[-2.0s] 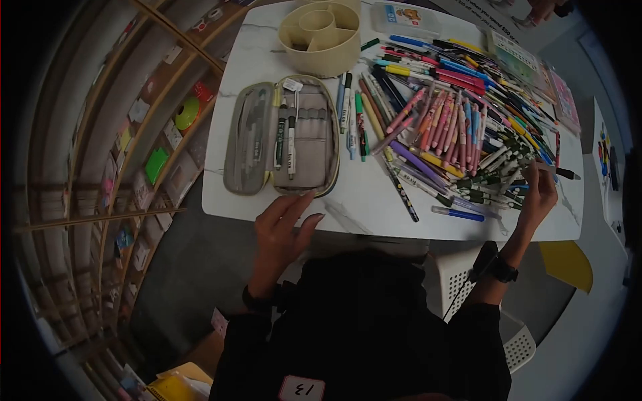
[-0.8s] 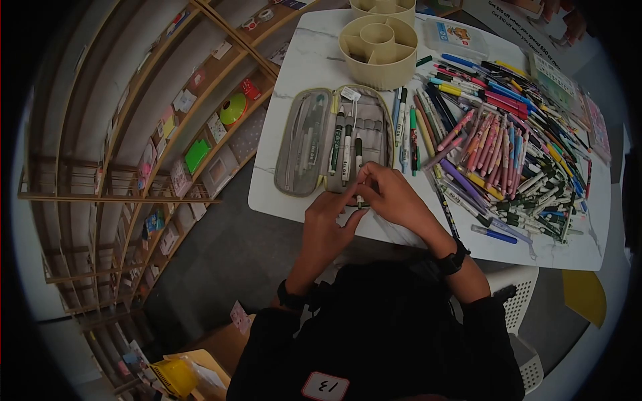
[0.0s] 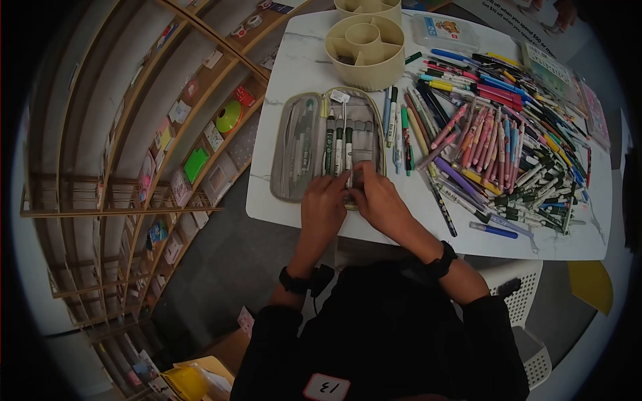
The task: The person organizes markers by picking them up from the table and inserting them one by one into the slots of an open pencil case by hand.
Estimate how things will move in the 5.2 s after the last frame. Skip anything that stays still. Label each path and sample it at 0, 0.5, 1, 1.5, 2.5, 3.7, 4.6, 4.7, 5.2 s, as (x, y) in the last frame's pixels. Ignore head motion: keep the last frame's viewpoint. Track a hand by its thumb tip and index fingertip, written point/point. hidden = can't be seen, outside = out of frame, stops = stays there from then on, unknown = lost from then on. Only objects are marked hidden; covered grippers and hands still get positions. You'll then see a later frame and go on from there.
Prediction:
white marker with dark green grip: hidden hidden (557, 204) (583, 182) (349, 174) (359, 149) stops
white marker with dark green grip: hidden (570, 210) (570, 210) (570, 210) (570, 210) (570, 210) (570, 210) (573, 206) (582, 202)
left hand: (341, 191)/(348, 173) (337, 195)/(345, 177) (345, 199)/(345, 185) (339, 205)/(329, 189) (349, 204)/(343, 185) (356, 186)/(363, 166) (357, 205)/(363, 182) (359, 210)/(363, 186) (351, 217)/(350, 192)
right hand: (354, 192)/(357, 170) (425, 198)/(440, 177) (543, 195)/(556, 196) (571, 180)/(572, 171) (357, 206)/(360, 182) (369, 204)/(372, 193) (527, 194)/(540, 180) (565, 210)/(577, 206) (574, 213)/(575, 215)

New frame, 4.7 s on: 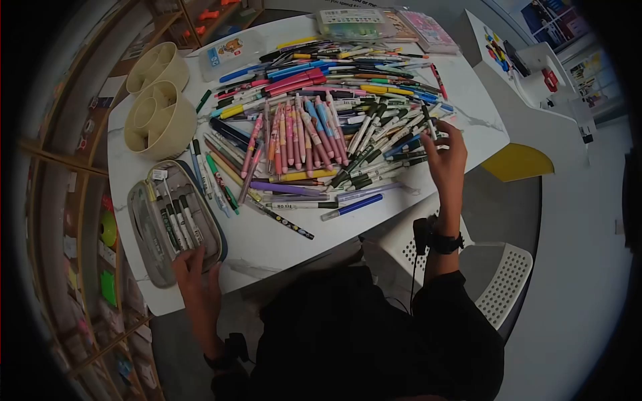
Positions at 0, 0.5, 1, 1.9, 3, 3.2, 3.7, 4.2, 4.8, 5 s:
white marker with dark green grip: (431, 127) (445, 115) (243, 192) (203, 222) (198, 212) (196, 212) (194, 212) (192, 210) (193, 211) (196, 217)
left hand: (215, 267)/(203, 246) (208, 277)/(191, 260) (225, 286)/(189, 262) (223, 266)/(198, 241) (212, 261)/(194, 237) (210, 258)/(196, 237) (209, 258)/(200, 234) (202, 249)/(196, 227) (204, 248)/(200, 229) (204, 253)/(204, 236)
right hand: (418, 138)/(431, 125) (437, 132)/(441, 132) (236, 241)/(236, 225) (205, 247)/(211, 239) (207, 242)/(204, 234) (207, 245)/(204, 236) (206, 243)/(204, 232) (210, 245)/(208, 233) stops

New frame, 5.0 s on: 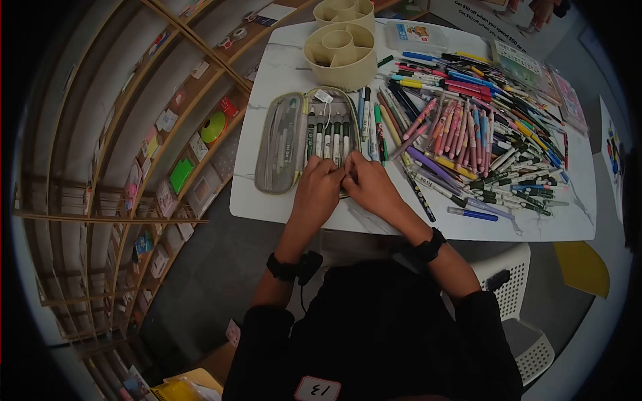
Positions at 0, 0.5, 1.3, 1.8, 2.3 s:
left hand: (335, 181)/(346, 167) (339, 182)/(343, 169) (336, 186)/(324, 160) stops
right hand: (347, 178)/(352, 170) (344, 185)/(350, 176) (346, 191)/(351, 186) (349, 191)/(354, 186) (344, 198)/(350, 190)

